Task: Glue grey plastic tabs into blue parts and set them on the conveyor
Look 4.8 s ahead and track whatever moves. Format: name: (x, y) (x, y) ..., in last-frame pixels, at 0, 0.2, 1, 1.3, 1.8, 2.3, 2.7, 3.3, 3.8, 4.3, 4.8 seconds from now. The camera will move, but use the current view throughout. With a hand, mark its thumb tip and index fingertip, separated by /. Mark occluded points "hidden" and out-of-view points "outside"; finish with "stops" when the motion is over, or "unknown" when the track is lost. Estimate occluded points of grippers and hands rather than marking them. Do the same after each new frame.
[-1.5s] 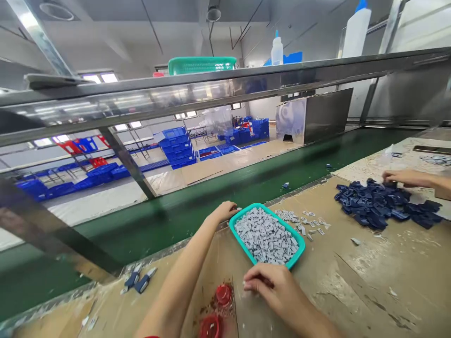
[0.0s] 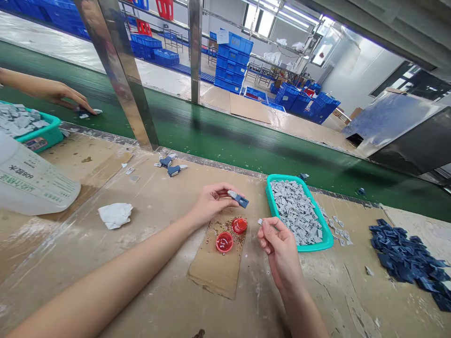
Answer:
blue plastic part with grey tip: (239, 198) (244, 209) (254, 223) (244, 195) (217, 164) (201, 146) stops
blue plastic part with grey tip: (304, 176) (304, 176) (304, 176) (304, 176) (304, 176) (246, 160) (211, 183) (224, 188) (236, 214) (242, 220) (247, 191)
small grey plastic tab: hidden hidden hidden hidden hidden hidden (261, 226) (245, 224) (254, 222) (253, 228) hidden
left hand: (241, 204)/(238, 195) (244, 214)/(244, 205) (256, 227)/(264, 218) (249, 203)/(255, 176) (231, 151)/(240, 146) (266, 162)/(264, 158) (228, 188)/(224, 175) (231, 192)/(226, 182) (243, 223)/(240, 208) (247, 229)/(245, 218) (254, 198)/(262, 183)
right hand: (263, 221)/(262, 226) (265, 221)/(264, 227) (260, 223)/(261, 217) (294, 214)/(289, 210) (291, 210)/(289, 213) (312, 219)/(305, 209) (267, 226)/(262, 223) (248, 222)/(246, 228) (259, 221)/(256, 226) (252, 224)/(258, 223) (292, 223)/(289, 218)

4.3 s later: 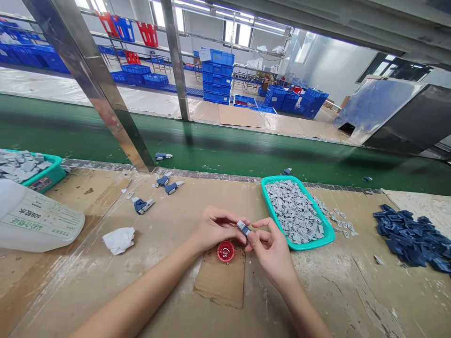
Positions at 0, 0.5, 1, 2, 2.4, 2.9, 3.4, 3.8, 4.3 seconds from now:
blue plastic part with grey tip: (243, 227) (247, 198) (222, 163) (193, 161) (193, 161) (193, 161) (193, 161) (193, 161) hidden
blue plastic part with grey tip: (142, 205) (142, 205) (142, 205) (175, 192) (204, 213) (208, 221) (228, 238) (235, 246) (242, 217)
small grey plastic tab: hidden hidden hidden (277, 236) (253, 236) (243, 233) (243, 241) (242, 249) hidden
left hand: (243, 237)/(241, 226) (246, 205)/(253, 189) (225, 168)/(223, 158) (166, 192)/(175, 186) (200, 215)/(200, 206) (212, 225)/(209, 215) (233, 245)/(232, 231) (236, 250)/(240, 238) (238, 225)/(239, 195)
right hand: (247, 230)/(254, 229) (286, 224)/(286, 219) (298, 228)/(296, 228) (276, 245)/(272, 235) (253, 238)/(252, 236) (245, 233)/(246, 236) (246, 242)/(246, 245) (239, 248)/(246, 245) (268, 230)/(264, 230)

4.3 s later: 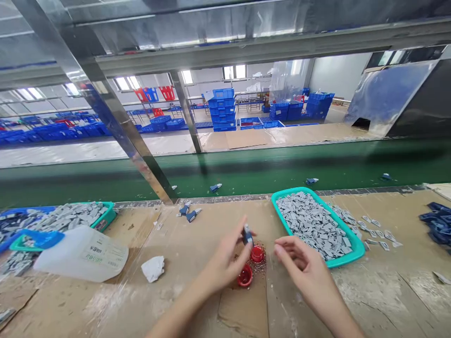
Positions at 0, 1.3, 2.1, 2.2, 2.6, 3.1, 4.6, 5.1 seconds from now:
blue plastic part with grey tip: (247, 235) (195, 193) stops
blue plastic part with grey tip: (215, 188) (223, 223) (236, 252) (238, 255) (244, 265) (234, 217) (175, 196) (175, 196)
blue plastic part with grey tip: (311, 181) (311, 181) (311, 181) (311, 181) (311, 181) (311, 181) (213, 237) (220, 244)
small grey plastic tab: hidden (269, 252) (263, 250) (260, 254) (256, 268) hidden hidden hidden
left hand: (251, 243)/(249, 213) (223, 228)/(220, 217) (243, 259)/(235, 249) (246, 263)/(238, 252) (250, 270)/(247, 262) (236, 223)/(238, 205) (223, 241)/(216, 232) (235, 249)/(228, 240)
right hand: (280, 246)/(278, 246) (269, 248)/(270, 253) (264, 247)/(266, 253) (262, 252)/(264, 258) (255, 262)/(261, 262) (295, 242)/(294, 237) (267, 249)/(267, 248) (260, 248)/(264, 253)

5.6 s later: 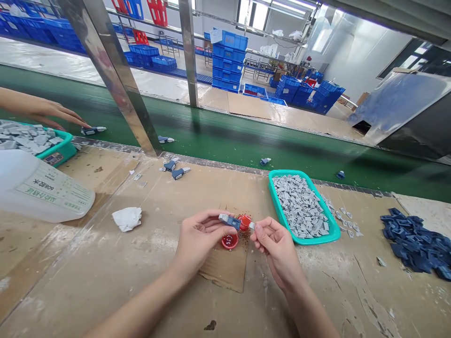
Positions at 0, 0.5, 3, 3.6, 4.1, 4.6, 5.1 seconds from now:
blue plastic part with grey tip: (230, 222) (239, 236) (161, 144) (161, 144) (161, 144) hidden hidden
blue plastic part with grey tip: (265, 161) (265, 161) (189, 206) (214, 206) (224, 219) (234, 230) (239, 223)
small grey plastic tab: (252, 225) (247, 240) hidden hidden hidden hidden hidden
small grey plastic tab: hidden hidden hidden (249, 223) (254, 226) (241, 235) hidden
left hand: (236, 229)/(230, 217) (241, 242)/(243, 228) (202, 211)/(197, 203) (219, 209)/(211, 202) (229, 225)/(219, 214) (239, 240)/(231, 228) (243, 232)/(240, 210)
right hand: (255, 225)/(255, 230) (245, 234)/(251, 236) unknown

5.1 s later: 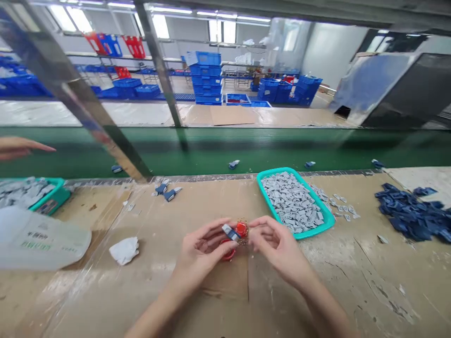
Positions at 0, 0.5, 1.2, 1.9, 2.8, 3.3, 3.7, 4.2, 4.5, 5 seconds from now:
blue plastic part with grey tip: (231, 233) (204, 163) (181, 166) (181, 166) (181, 166) (181, 166) hidden hidden hidden hidden
blue plastic part with grey tip: (233, 163) (233, 163) (224, 185) (205, 231) (220, 247) (231, 251) (237, 217) (219, 163) (199, 164) (199, 164)
blue plastic part with grey tip: (309, 164) (309, 164) (309, 164) (309, 164) (309, 164) (309, 164) (309, 164) (309, 164) (235, 164) (221, 203)
small grey plastic tab: hidden hidden (273, 220) (242, 228) (234, 245) (240, 252) hidden hidden hidden hidden
left hand: (233, 241)/(229, 220) (203, 167)/(204, 155) (220, 185)/(223, 177) (213, 233)/(209, 227) (227, 249)/(228, 240) (232, 252)/(235, 241) (234, 228)/(230, 197) (216, 164)/(218, 150) (226, 167)/(229, 161) (212, 208)/(208, 197)
right hand: (255, 230)/(255, 228) (287, 209)/(286, 213) (278, 216)/(276, 214) (242, 225)/(245, 231) (233, 241)/(241, 242) (238, 249)/(241, 248) (270, 218)/(266, 220) (289, 213)/(287, 215) (291, 209)/(280, 205) (258, 226)/(258, 230)

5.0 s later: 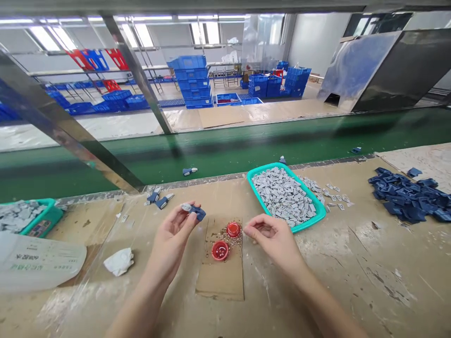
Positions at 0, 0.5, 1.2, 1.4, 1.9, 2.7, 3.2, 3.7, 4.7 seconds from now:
blue plastic part with grey tip: (196, 211) (191, 224) (220, 235) (224, 238) (223, 231) (184, 172) stops
blue plastic part with grey tip: (283, 160) (283, 160) (283, 160) (283, 160) (283, 160) (245, 182) (209, 203) (196, 230) (231, 247)
small grey plastic tab: (245, 230) (232, 229) (230, 235) (227, 238) hidden hidden hidden hidden hidden
small grey plastic tab: hidden hidden hidden hidden hidden hidden (248, 226) (231, 230) (225, 254)
left hand: (197, 215)/(195, 203) (197, 227)/(191, 224) (217, 240)/(214, 234) (220, 243)/(217, 235) (221, 237)/(219, 214) (226, 166)/(224, 159) (212, 204)/(210, 193) (190, 237)/(182, 227) (220, 256)/(218, 243)
right hand: (245, 228)/(247, 231) (232, 227)/(236, 231) (231, 231)/(236, 238) (228, 235)/(233, 241) (241, 226)/(243, 226) (280, 206)/(279, 212) (251, 223)/(247, 227) (230, 229)/(238, 231) (219, 253)/(236, 243)

